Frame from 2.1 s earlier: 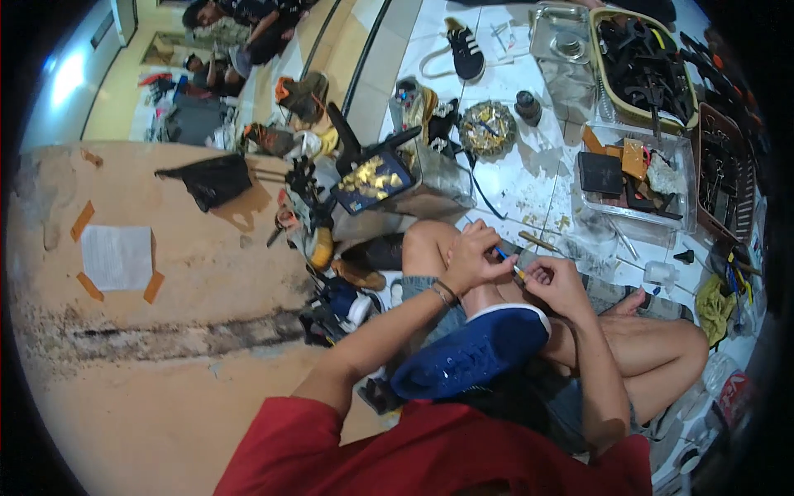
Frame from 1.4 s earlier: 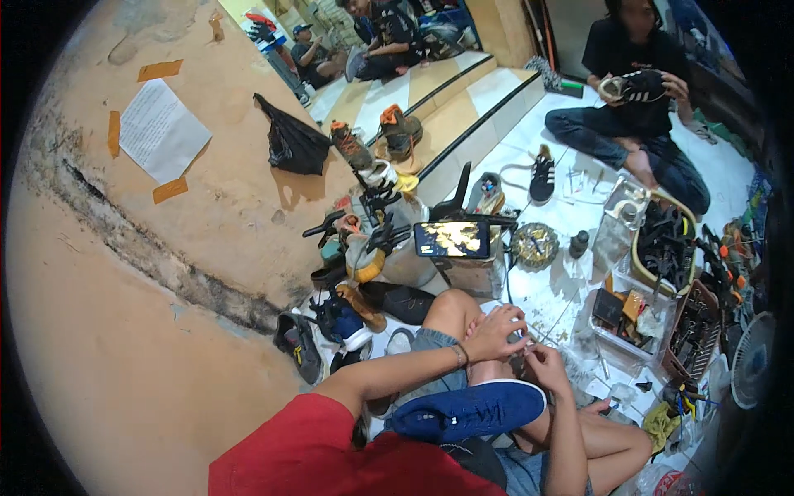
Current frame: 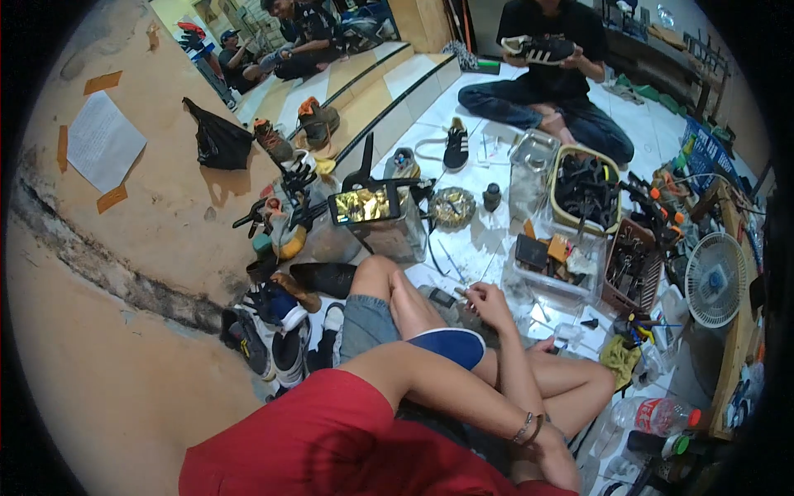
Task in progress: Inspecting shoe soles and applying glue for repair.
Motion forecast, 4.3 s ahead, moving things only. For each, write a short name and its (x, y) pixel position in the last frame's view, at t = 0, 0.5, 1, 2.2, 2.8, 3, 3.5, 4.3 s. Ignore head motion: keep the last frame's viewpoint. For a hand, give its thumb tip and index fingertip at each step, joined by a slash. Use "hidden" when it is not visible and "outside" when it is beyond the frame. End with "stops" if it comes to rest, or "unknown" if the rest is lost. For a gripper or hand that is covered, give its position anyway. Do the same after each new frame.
thin blue brush: (450, 264) (464, 272) (455, 271) (460, 260) (510, 267) (502, 277) hidden hidden
wooden-handled palette knife: (475, 298) (475, 298) (475, 298) (475, 298) (475, 298) (475, 298) (480, 302) (506, 306)
left hand: (573, 479)/(569, 475) (571, 483)/(563, 479) (557, 480)/(551, 479) outside (463, 358)/(466, 355) (449, 326)/(453, 317) (437, 286)/(432, 290) (440, 290)/(435, 292)
right hand: (471, 291)/(470, 294) (477, 296)/(476, 298) (473, 296)/(474, 299) (465, 289)/(466, 285) (480, 281)/(482, 280) (485, 292)/(493, 302) (490, 318)/(496, 308) (500, 311)/(510, 305)

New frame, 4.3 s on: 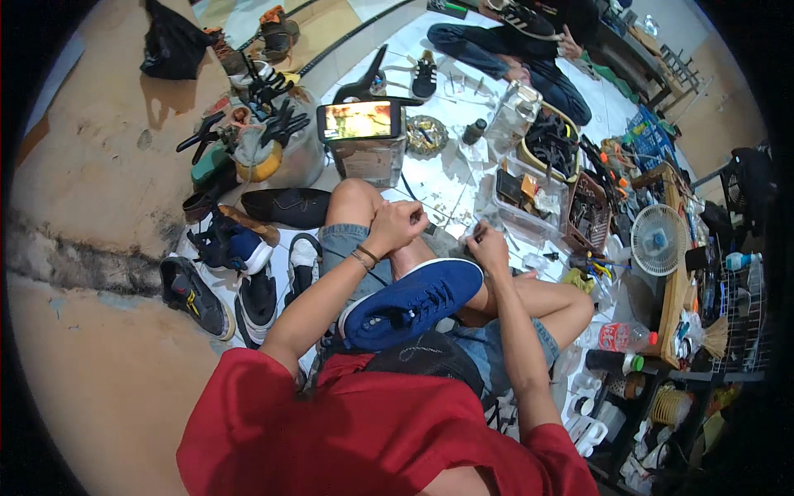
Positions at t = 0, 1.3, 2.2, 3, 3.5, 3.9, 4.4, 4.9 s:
wooden-handled palette knife: (476, 232) (475, 235) hidden hidden hidden (438, 211) (428, 211) (446, 195)
small dark bottle with black cap: (474, 131) (467, 142) (460, 186) (457, 174) (440, 145) (431, 126) (459, 112) (458, 113)
small clear glass cup: hidden hidden hidden hidden hidden (441, 202) (430, 195) (436, 179)
left hand: (424, 214)/(416, 216) (475, 154)/(468, 140) (460, 204)/(463, 184) (460, 191)/(459, 176) (455, 162)/(450, 150) (452, 134)/(444, 126) (468, 123)/(455, 111) (461, 128)/(450, 102)
right hand: (470, 237)/(478, 231) (461, 229)/(457, 234) (454, 220)/(454, 211) (448, 210)/(450, 204) (445, 216)/(447, 205) (434, 204)/(449, 192) (431, 199)/(444, 184) (437, 186)/(453, 176)

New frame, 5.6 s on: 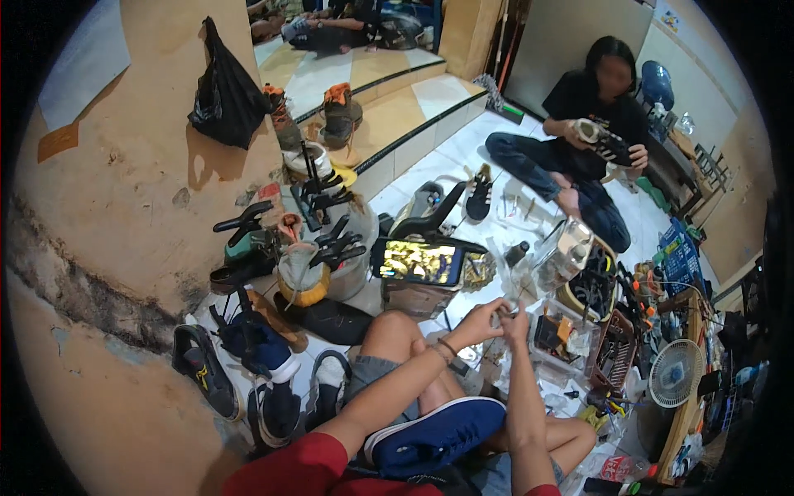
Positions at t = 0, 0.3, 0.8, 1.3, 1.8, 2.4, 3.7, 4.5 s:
wooden-handled palette knife: (515, 307) (524, 300) (560, 385) (567, 320) (536, 302) (555, 312) (543, 304) (548, 308)
left hand: (508, 329)/(514, 309) (503, 317)/(509, 305) (492, 325)/(502, 311) (506, 282)/(518, 274) (503, 276)/(512, 270) (526, 301)/(520, 309) (509, 307)/(517, 311) (519, 309)/(512, 311)
right hand: (506, 313)/(519, 298) (510, 307)/(520, 294) (566, 384)/(551, 383) (559, 317)/(558, 316) (527, 303)/(527, 302) (543, 315)/(542, 312) (535, 303)/(529, 305) (542, 305)/(535, 309)

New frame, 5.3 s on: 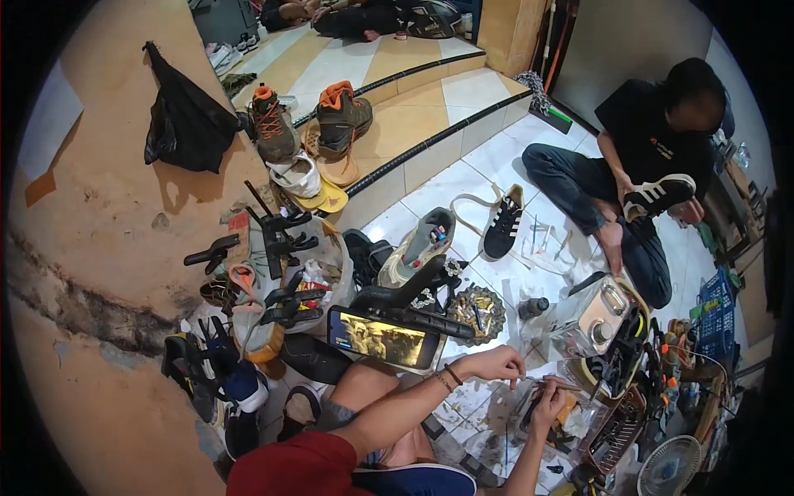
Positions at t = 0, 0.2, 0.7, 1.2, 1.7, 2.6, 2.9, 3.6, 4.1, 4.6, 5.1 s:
blue sneaker with white sole: (416, 480) (416, 480) (416, 480) (416, 480) (416, 480) (416, 480) (416, 480) (416, 480) outside outside (358, 475)
wooden-handled palette knife: (558, 386) (553, 381) (542, 369) (522, 359) (522, 365) (531, 364) (557, 367) (576, 437) (584, 494) outside (521, 466)
left hand: (517, 376)/(519, 378) (517, 348)/(519, 350) (514, 329)/(521, 330) (508, 326)/(516, 323) (509, 327)/(516, 324) (510, 327)/(516, 323) (509, 326)/(516, 323) (514, 326)/(521, 322) (447, 484)/(446, 472) (441, 492)/(457, 477) (416, 437)/(429, 428)
right hand: (551, 382)/(546, 380) (556, 372)/(551, 373) (533, 365)/(538, 367) (512, 365)/(522, 363) (512, 367)/(522, 365) (519, 364)/(527, 369) (551, 363)/(547, 365) (570, 366)/(572, 367) (579, 485)/(582, 480) outside (502, 457)/(502, 453)

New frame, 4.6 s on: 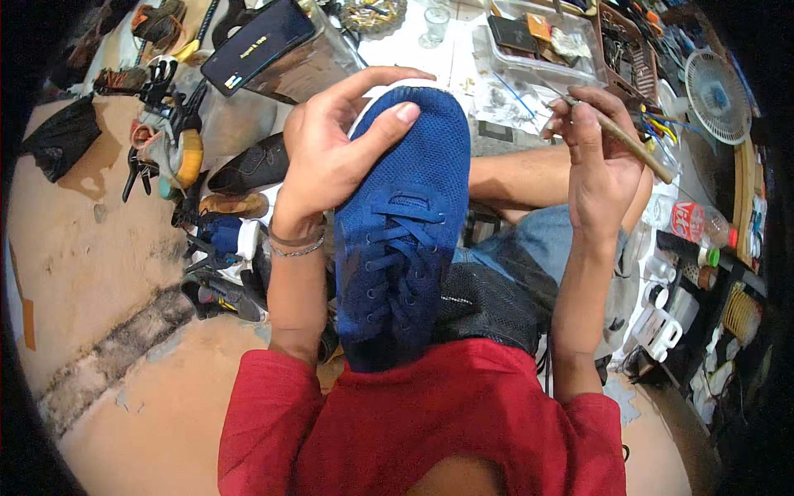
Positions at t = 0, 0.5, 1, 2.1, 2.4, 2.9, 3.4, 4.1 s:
blue sneaker with white sole: (401, 223) (357, 210) (360, 201) (473, 161) (480, 148) (477, 138) stops
wooden-handled palette knife: (614, 130) (526, 79) (479, 101) (531, 47) (528, 65) (519, 66) (508, 51) (522, 63)
left hand: (412, 109)/(419, 84) (381, 125)/(389, 109) (371, 117)/(383, 102) (448, 86)/(438, 70) (461, 92)/(449, 79) (460, 91)/(446, 77) (462, 94)/(449, 79) (463, 98)/(450, 81)
right hand: (582, 108)/(576, 90) (492, 80)/(492, 81) (454, 99)/(454, 102) (496, 40)/(491, 41) (504, 57)/(501, 60) (492, 61)/(489, 64) (484, 55)/(482, 61) (501, 61)/(497, 66)

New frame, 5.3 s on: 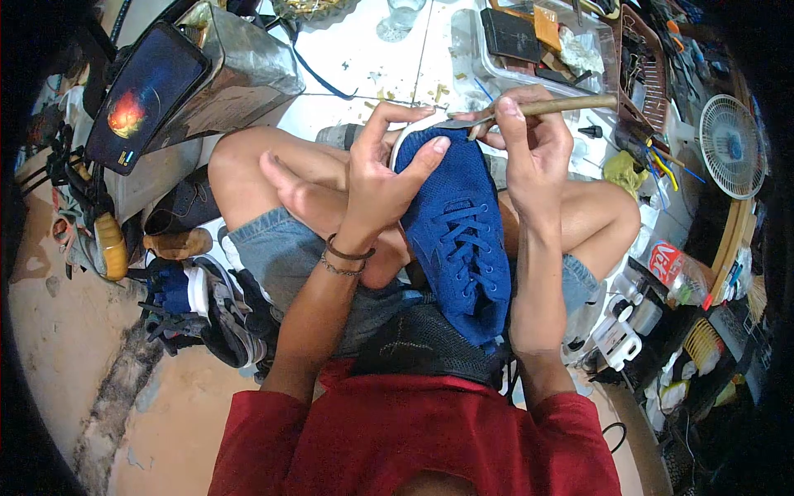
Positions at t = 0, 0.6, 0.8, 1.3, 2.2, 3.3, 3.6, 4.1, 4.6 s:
blue sneaker with white sole: (455, 231) (456, 233) (455, 231) (453, 233) (452, 233) (452, 196) stops
wooden-handled palette knife: (533, 108) (542, 119) (528, 119) (542, 125) outside outside outside outside outside
left hand: (442, 141)/(426, 115) (447, 145)/(429, 115) (449, 145)/(429, 115) (449, 145)/(430, 116) (428, 132)/(425, 127) (369, 126)/(388, 155) (374, 138)/(390, 159) stops
right hand: (503, 101)/(497, 102) (508, 107)/(503, 106) (492, 112)/(486, 110) (506, 112)/(499, 110) outside (416, 11)/outside outside (419, 13)/(426, 1) (417, 7)/outside

